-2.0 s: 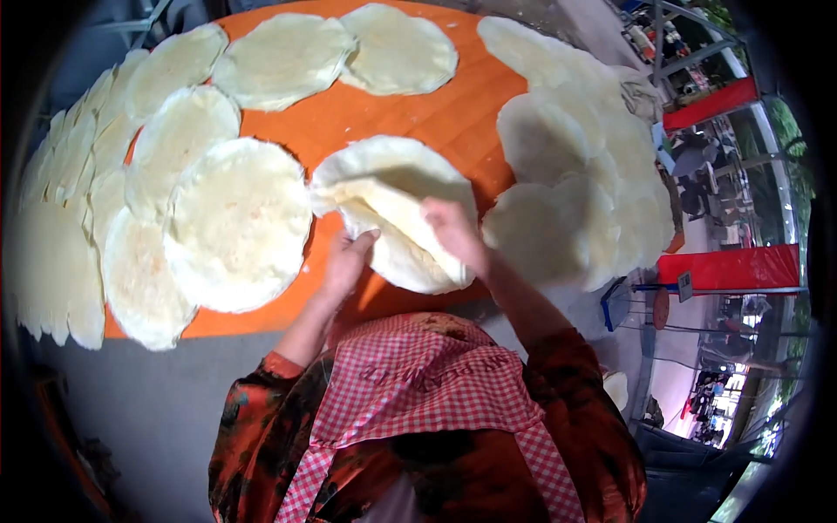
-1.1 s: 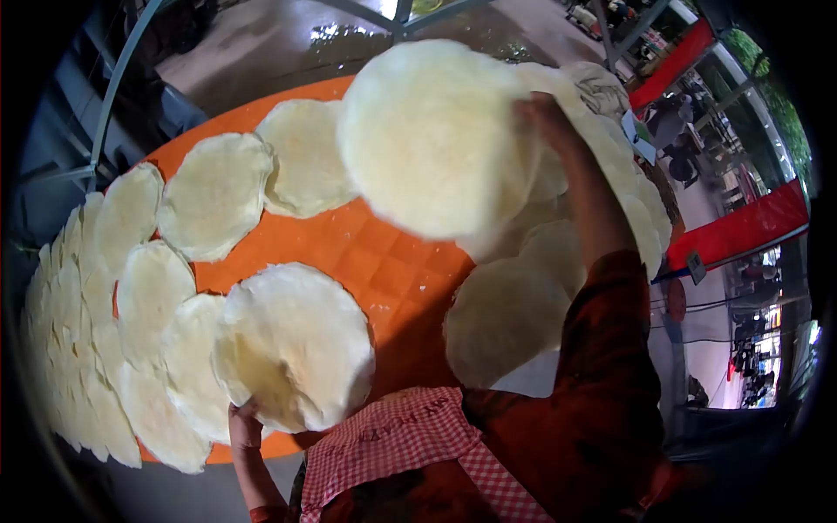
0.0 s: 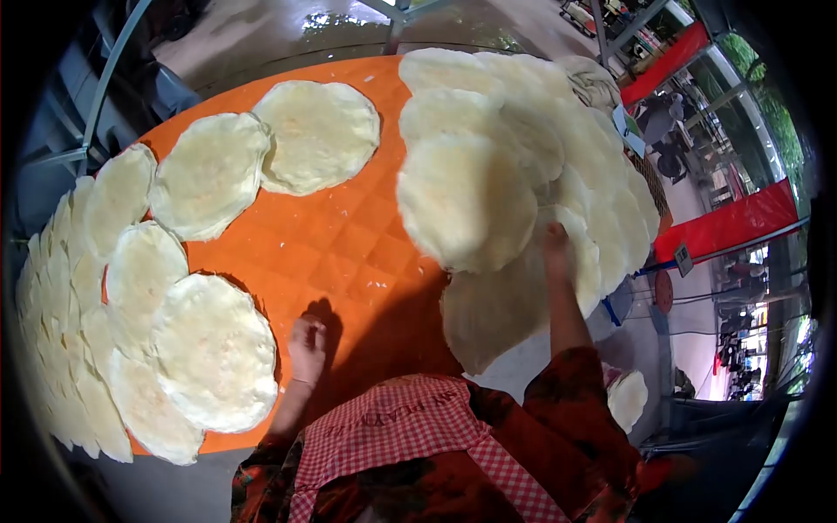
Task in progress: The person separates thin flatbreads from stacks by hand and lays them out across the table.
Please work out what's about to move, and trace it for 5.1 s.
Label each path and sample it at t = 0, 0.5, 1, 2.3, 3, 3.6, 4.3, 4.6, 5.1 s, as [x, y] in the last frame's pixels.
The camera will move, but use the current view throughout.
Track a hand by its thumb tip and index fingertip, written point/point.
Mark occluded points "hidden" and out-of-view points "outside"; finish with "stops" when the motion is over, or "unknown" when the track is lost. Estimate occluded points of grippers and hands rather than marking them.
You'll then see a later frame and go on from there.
thin round flatbread stack: [318, 136] [317, 133] [261, 87] [239, 314] [253, 300] [254, 322] [252, 311] stops
thin round flatbread: hidden hidden hidden hidden [244, 326] [236, 276] [302, 92] [371, 85] [363, 96]
left hand: [319, 328]/[318, 328] [329, 327]/[325, 325] [321, 328]/[319, 326] [207, 357]/[215, 337] [225, 347]/[223, 341] [220, 376]/[218, 363] [202, 393]/[215, 373] [219, 390]/[227, 374] [224, 386]/[234, 372]
right hand: [539, 226]/[539, 224] [357, 146]/[364, 150] [244, 74]/[243, 67] [225, 341]/[234, 341] [272, 315]/[268, 313] [244, 350]/[228, 345] [361, 26]/[362, 30] [424, 86]/[436, 88] [374, 141]/[364, 120]

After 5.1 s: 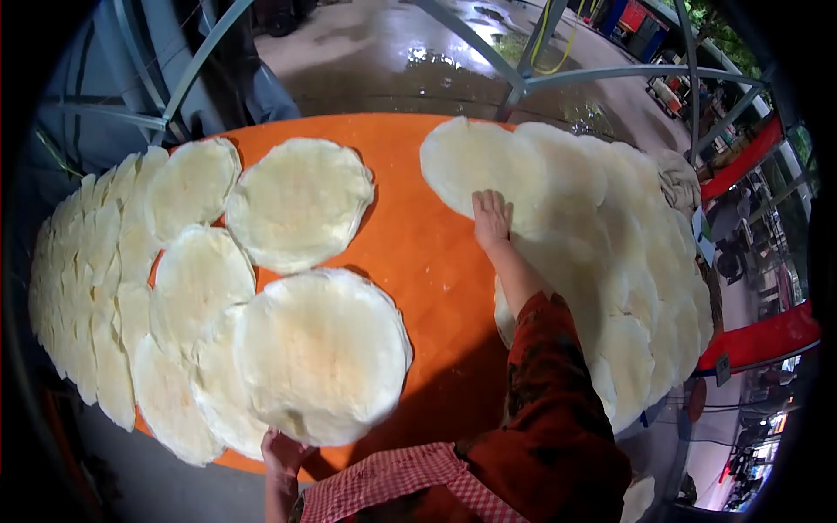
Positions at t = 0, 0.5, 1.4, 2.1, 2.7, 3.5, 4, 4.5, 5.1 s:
thin round flatbread stack: [323, 356] [323, 357] [315, 355] [324, 345] [315, 362] [467, 338] [496, 402] [491, 434] [480, 342]
thin round flatbread: [479, 167] [490, 111] [477, 146] stops
thin round flatbread: hidden hidden hidden [301, 373] [481, 234] stops
left hand: [273, 428]/[285, 415] [273, 423]/[285, 409] [274, 416]/[281, 404] [274, 403]/[273, 404] [264, 416]/[268, 411] [293, 449]/[297, 450] [284, 450]/[287, 450] [285, 484]/[289, 485] [267, 491]/[270, 489]
right hand: [482, 220]/[477, 195] [514, 138]/[513, 137] [297, 395]/[304, 398] [312, 370]/[310, 372] [426, 362]/[428, 329] [530, 372]/[530, 362] [574, 439]/[573, 428] [546, 445]/[549, 420] [421, 437]/[419, 433]

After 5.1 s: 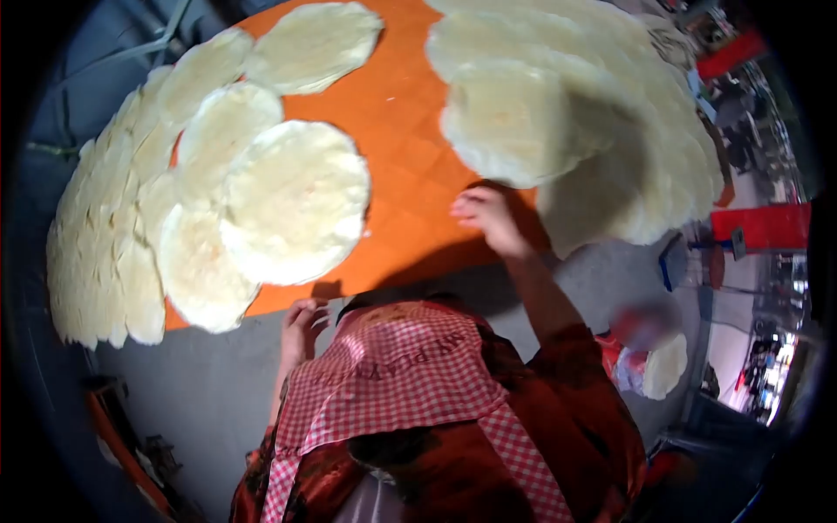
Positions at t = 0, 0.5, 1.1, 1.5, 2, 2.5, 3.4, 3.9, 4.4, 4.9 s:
thin round flatbread stack: [294, 203] [266, 197] [287, 200] [297, 200] [308, 198] [288, 191] [270, 224] [300, 144] [444, 115] [446, 111]
thin round flatbread: hidden hidden hidden hidden hidden [326, 172] [505, 193] [516, 191] stops
left hand: [309, 305]/[312, 304] [209, 288]/[217, 284] [213, 233]/[231, 218] [232, 235]/[240, 226] [251, 230]/[254, 219] [229, 217]/[229, 208] [207, 242]/[219, 233] [188, 238]/[194, 238] [301, 240]/[297, 240] [302, 231]/[296, 234]
right hand: [468, 196]/[465, 194] [284, 154]/[281, 143] [287, 266]/[280, 243] [252, 236]/[256, 221] [263, 225]/[262, 226] [341, 166]/[345, 175] [497, 181]/[507, 157] [268, 118]/[269, 116] [438, 103]/[442, 99] [349, 54]/[357, 57]

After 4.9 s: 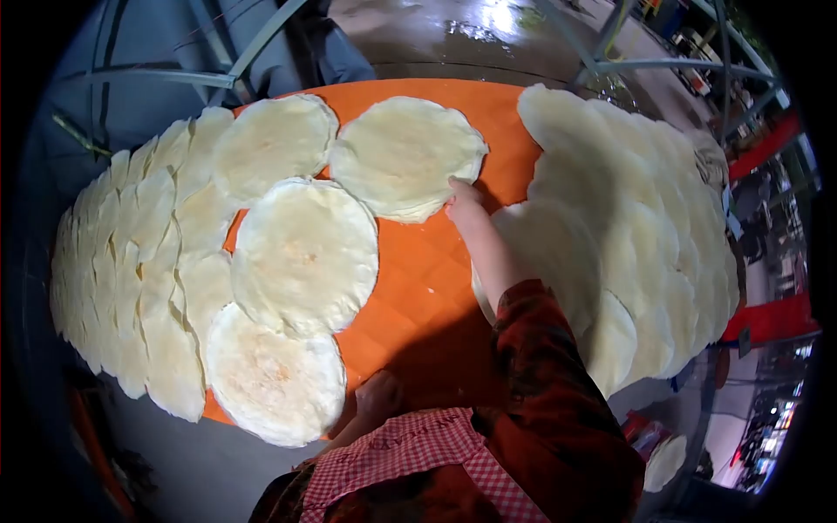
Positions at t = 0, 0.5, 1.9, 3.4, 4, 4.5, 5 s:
thin round flatbread stack: [407, 158] [289, 178] [338, 310] [320, 306] [328, 306] [329, 312] [324, 323]
thin round flatbread: hidden hidden hidden hidden hidden [479, 195] [458, 240]
left hand: [401, 386]/[394, 389] [301, 359]/[319, 338] [305, 352]/[315, 341] [284, 355]/[302, 345] [304, 355]/[307, 349] [292, 366]/[292, 357] [281, 366]/[295, 358]
right hand: [450, 178]/[456, 183] [294, 230]/[293, 221] [339, 345]/[337, 337] [318, 369]/[315, 334] [326, 348]/[323, 344] [551, 187]/[549, 181] [362, 372]/[357, 335]

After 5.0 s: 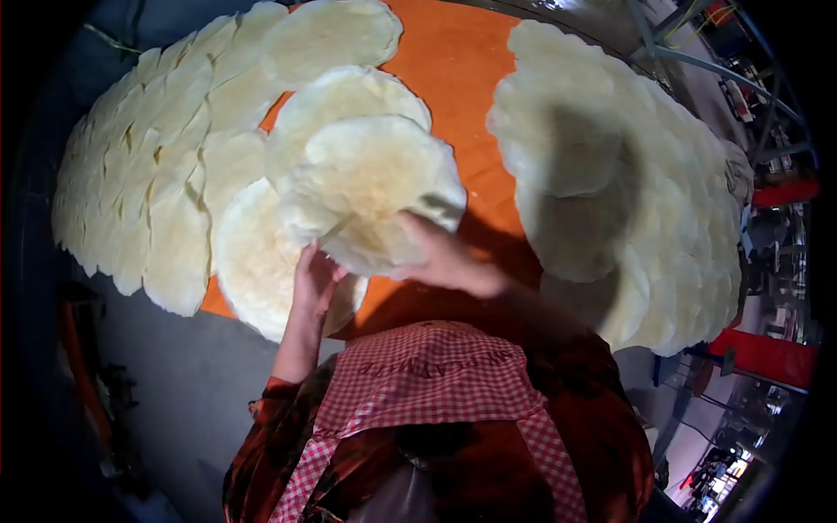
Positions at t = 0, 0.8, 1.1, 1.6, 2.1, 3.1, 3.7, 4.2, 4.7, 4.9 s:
thin round flatbread stack: [373, 196] [532, 203] [521, 218] stops
thin round flatbread stack: [343, 107] [343, 107] [343, 107] [347, 140] [255, 121] [298, 269] [308, 262] [278, 259] [276, 265] [277, 269]
thin round flatbread: hidden hidden hidden hidden hidden hidden hidden [438, 220] [524, 270] [521, 298]
left hand: [314, 240]/[329, 235] [280, 292]/[294, 281] [282, 302]/[294, 292] [255, 343]/[266, 329] [227, 287]/[249, 270] [264, 291]/[297, 276] [294, 294]/[290, 277] [212, 298]/[216, 281] [209, 312]/[212, 294] [211, 318]/[212, 304]
right hand: [407, 254]/[408, 212] [608, 234]/[610, 236] [425, 218]/[426, 215] [411, 160]/[426, 161] [241, 134]/[228, 114] [315, 280]/[321, 284] [322, 286]/[320, 282] [487, 232]/[490, 219] [607, 272]/[603, 262] [563, 257]/[569, 242]

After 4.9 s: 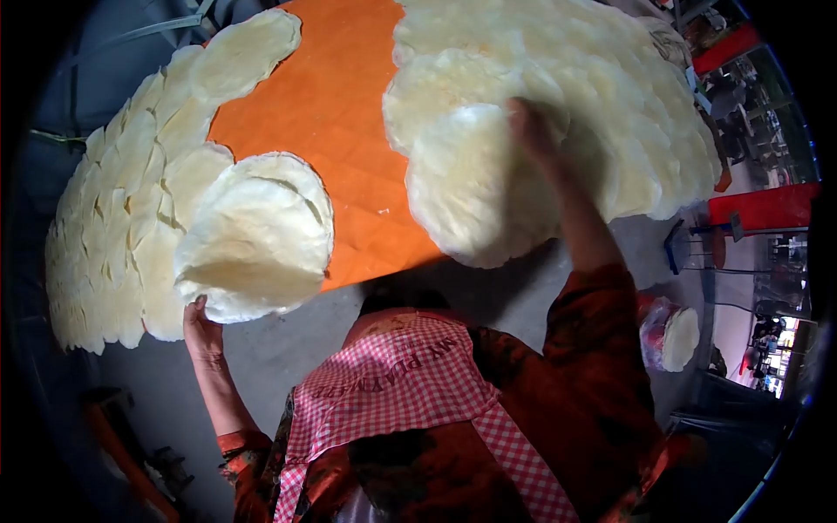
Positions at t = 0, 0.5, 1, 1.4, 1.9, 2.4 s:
thin round flatbread stack: [252, 246] [226, 213] [365, 97] [373, 66] [345, 73] [345, 73]
browned round flatbread stack: [281, 196] [281, 196] [281, 196] [281, 196] [247, 235] [238, 240]
left hand: [199, 302]/[198, 289] [162, 253]/[170, 235] [215, 319]/[216, 316] [211, 337]/[213, 335] [224, 330]/[227, 329] [221, 293]/[224, 288]
right hand: [500, 127]/[500, 114] [245, 203]/[243, 206] [427, 100]/[428, 101] [426, 46]/[430, 44] [323, 194]/[335, 189] [284, 187]/[292, 179]

